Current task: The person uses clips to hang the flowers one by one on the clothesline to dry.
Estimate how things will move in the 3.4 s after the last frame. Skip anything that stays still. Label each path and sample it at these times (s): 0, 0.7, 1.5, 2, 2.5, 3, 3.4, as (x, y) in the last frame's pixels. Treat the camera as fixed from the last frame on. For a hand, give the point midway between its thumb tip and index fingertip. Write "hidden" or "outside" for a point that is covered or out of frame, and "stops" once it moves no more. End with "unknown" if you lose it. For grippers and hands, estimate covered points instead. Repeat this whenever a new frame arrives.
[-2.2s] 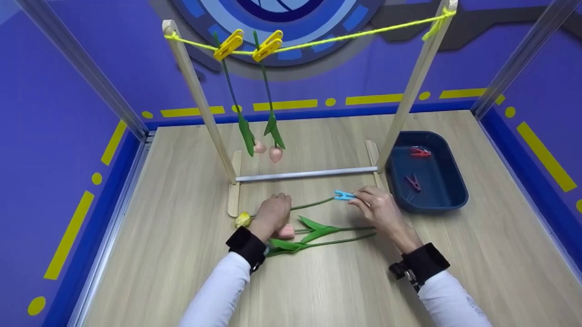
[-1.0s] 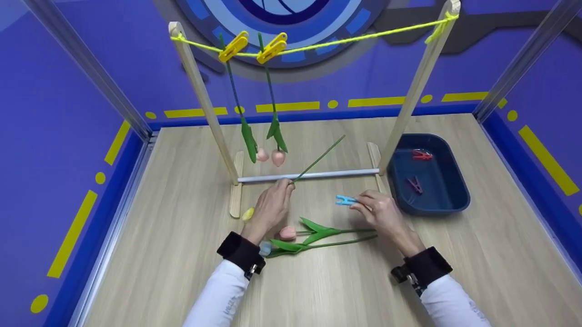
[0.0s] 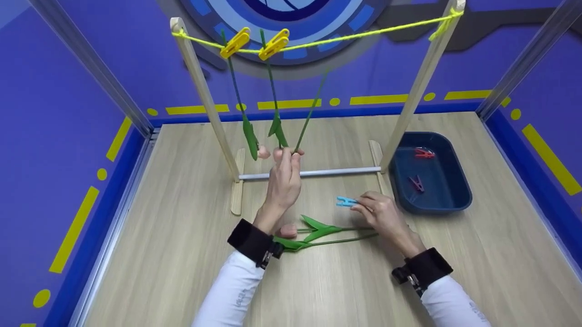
yellow tulip: (297, 148) (290, 126) (292, 122) stops
light blue clip: (346, 202) (345, 204) (348, 182) (350, 142) (342, 89) (331, 49) (315, 33)
left hand: (303, 159) (299, 139) (302, 134) stops
right hand: (355, 209) (354, 211) (359, 187) (361, 148) (354, 97) (345, 54) (331, 36)

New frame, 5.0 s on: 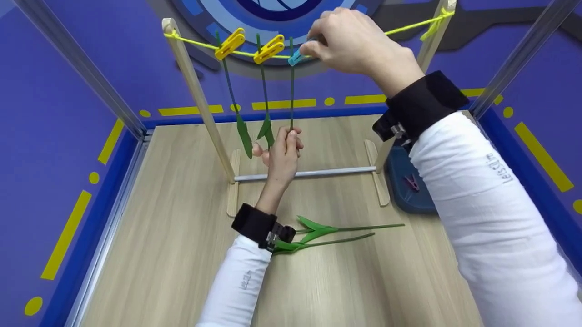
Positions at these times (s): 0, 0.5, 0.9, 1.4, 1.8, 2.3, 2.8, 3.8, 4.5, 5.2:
yellow tulip: (292, 124) (292, 123) (296, 120) (299, 110) stops
light blue clip: (300, 56) (304, 50) (304, 45) stops
purple clip: (411, 183) (411, 183) (411, 183) (411, 183) (411, 183) (411, 183) (411, 183) (412, 180) (404, 168) (360, 181)
left hand: (301, 136) (301, 136) (300, 139) (299, 147) (299, 157) (301, 170) (302, 179) (309, 196) (310, 195) (320, 194)
right hand: (312, 55) (314, 41) (330, 91) (338, 132) (355, 156) (397, 166) (420, 175) (414, 191) (404, 173) (361, 186)

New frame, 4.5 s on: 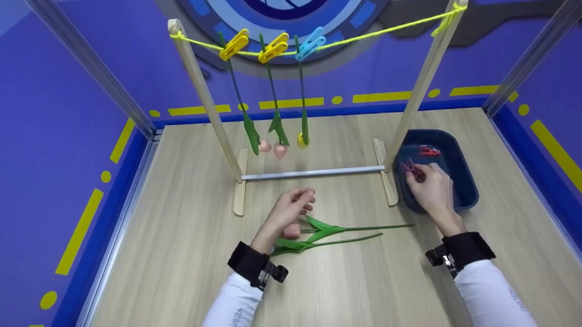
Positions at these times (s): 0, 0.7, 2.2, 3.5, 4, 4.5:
purple clip: (412, 169) (366, 182) (348, 200) (330, 203) (328, 209) (329, 198)
left hand: (316, 195) (326, 195) (343, 203) (327, 203) (329, 204) (321, 198)
right hand: (413, 173) (368, 187) (350, 203) (336, 205) (334, 211) (338, 201)

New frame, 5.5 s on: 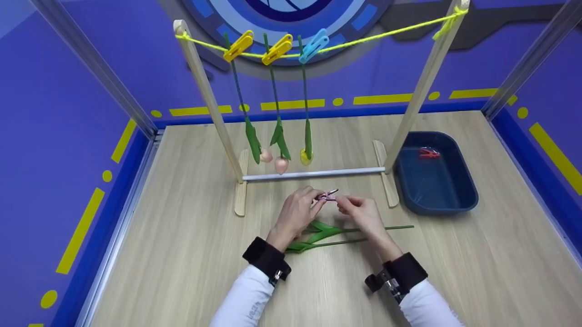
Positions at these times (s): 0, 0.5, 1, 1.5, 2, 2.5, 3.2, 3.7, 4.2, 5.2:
purple clip: (326, 195) (327, 197) (329, 200) (332, 201) (333, 202) (350, 195) (360, 192) stops
pink tulip: (346, 230) (346, 230) (346, 230) (346, 230) (346, 230) (346, 230) (345, 230) (331, 225) (312, 219) (308, 198)
left hand: (328, 201) (328, 202) (330, 204) (332, 205) (333, 207) (333, 215) (340, 234) (326, 228) (306, 224) (302, 207)
right hand: (340, 201) (338, 202) (336, 206) (338, 208) (343, 207) (359, 201) (369, 199) stops

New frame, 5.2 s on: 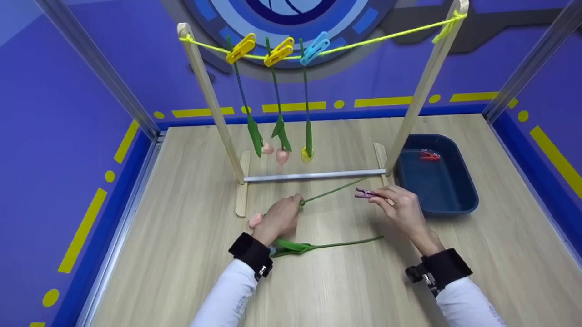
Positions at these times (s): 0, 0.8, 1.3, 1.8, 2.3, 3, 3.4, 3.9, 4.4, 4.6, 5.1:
purple clip: (365, 193) (363, 199) (358, 203) (357, 205) (355, 205) (364, 178) (373, 136) (374, 90) (365, 51) (357, 43) (345, 49)
pink tulip: (308, 200) (315, 178) (313, 152) (318, 139) (317, 131) (320, 128) stops
left hand: (303, 209) (314, 187) (317, 162) (324, 148) (325, 143) (327, 141) (328, 141) stops
right hand: (374, 200) (372, 206) (367, 209) (365, 211) (365, 211) (374, 185) (384, 142) (387, 96) (379, 56) (370, 49) (358, 51)

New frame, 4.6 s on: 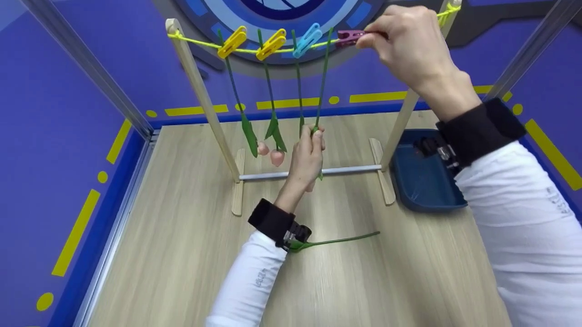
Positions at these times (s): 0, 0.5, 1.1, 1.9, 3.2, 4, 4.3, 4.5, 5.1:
purple clip: (351, 37) (339, 43) (337, 53) (342, 47) (342, 41) stops
pink tulip: (317, 123) (318, 123) (320, 125) (319, 124) (324, 106) stops
left hand: (325, 135) (327, 136) (327, 138) (327, 137) (316, 163) (313, 188) (313, 188) (314, 189) (316, 191)
right hand: (364, 43) (352, 45) (349, 53) (356, 45) (398, 131) (423, 154) (417, 159) (417, 161) (415, 167)

